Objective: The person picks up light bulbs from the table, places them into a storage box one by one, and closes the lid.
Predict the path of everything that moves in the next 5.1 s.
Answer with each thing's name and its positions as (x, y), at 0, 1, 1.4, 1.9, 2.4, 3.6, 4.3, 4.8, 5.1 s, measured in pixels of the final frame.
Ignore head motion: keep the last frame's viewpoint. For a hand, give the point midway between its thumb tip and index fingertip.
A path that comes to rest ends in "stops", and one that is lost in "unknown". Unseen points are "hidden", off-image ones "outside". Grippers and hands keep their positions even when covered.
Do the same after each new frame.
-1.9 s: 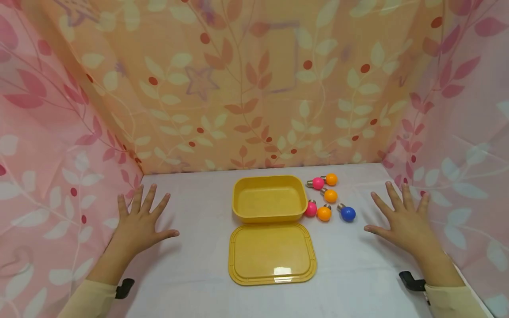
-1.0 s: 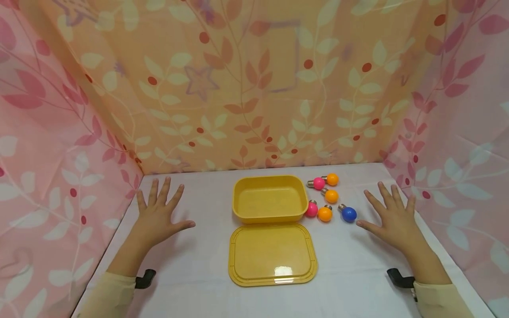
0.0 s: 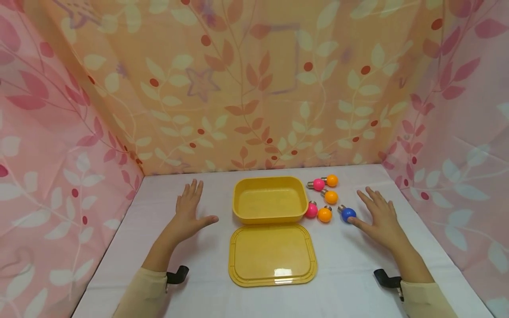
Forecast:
blue light bulb: (348, 215) (348, 215) (348, 215) (348, 215) (349, 214) (336, 194) (307, 188) (289, 182) (279, 183)
left hand: (208, 201) (229, 202) (233, 206) stops
right hand: (354, 206) (357, 205) (355, 208) (350, 213) (350, 214) (338, 196) (309, 189) (289, 182) (278, 182)

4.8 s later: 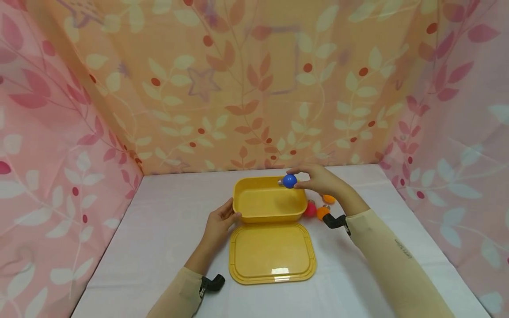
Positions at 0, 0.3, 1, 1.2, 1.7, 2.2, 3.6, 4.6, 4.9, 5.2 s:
blue light bulb: (289, 181) (279, 182) (259, 186) (254, 188) (248, 194) (246, 194) (251, 192) stops
right hand: (289, 181) (278, 181) (258, 185) (253, 187) (247, 193) (245, 193) (281, 193) (309, 193) (316, 193) (321, 196)

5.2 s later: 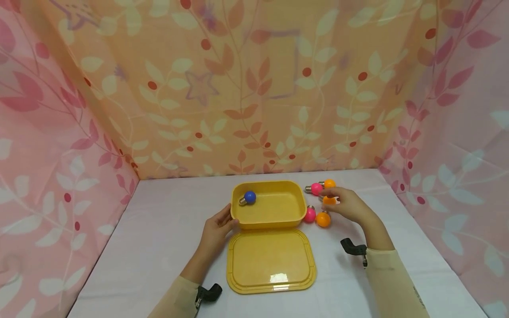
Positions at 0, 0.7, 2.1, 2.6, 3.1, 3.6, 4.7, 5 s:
orange light bulb: (324, 219) (324, 219) (326, 220) (327, 215) (320, 199) (308, 191) (270, 187) (260, 192)
right hand: (320, 202) (325, 210) (329, 220) (332, 216) (325, 200) (314, 191) (274, 183) (263, 188)

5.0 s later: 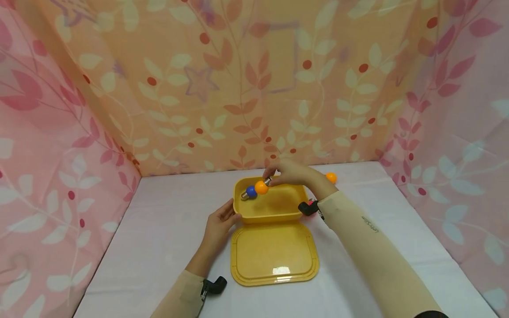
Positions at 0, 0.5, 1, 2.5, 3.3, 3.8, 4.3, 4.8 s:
orange light bulb: (262, 187) (251, 195) (245, 202) (251, 201) stops
right hand: (265, 183) (252, 190) (245, 198) (257, 188) (275, 198) (287, 195) (310, 184) (323, 184)

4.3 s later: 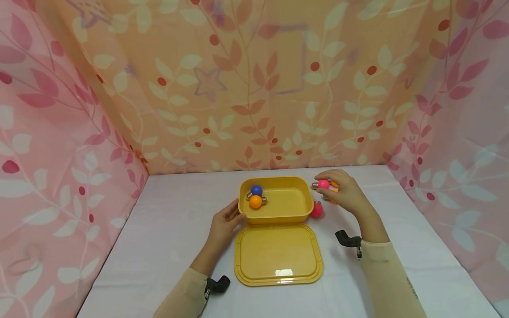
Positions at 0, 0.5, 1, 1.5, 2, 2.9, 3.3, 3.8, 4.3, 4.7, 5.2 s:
orange light bulb: (336, 196) (336, 196) (336, 196) (335, 196) (335, 195) (336, 191) (336, 188) (332, 181) (311, 178) (297, 179) (279, 181)
right hand: (316, 186) (329, 186) (335, 190) (336, 194) (336, 195) (336, 192) (338, 187) (332, 181) (311, 178) (297, 178) (279, 179)

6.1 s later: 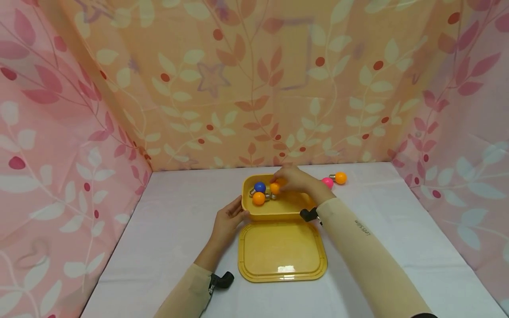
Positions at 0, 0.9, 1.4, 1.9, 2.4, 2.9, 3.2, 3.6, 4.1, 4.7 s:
right hand: (273, 188) (277, 176) (291, 178) (306, 184) (317, 192) (325, 192) (325, 195) (324, 201) (321, 205) (319, 207)

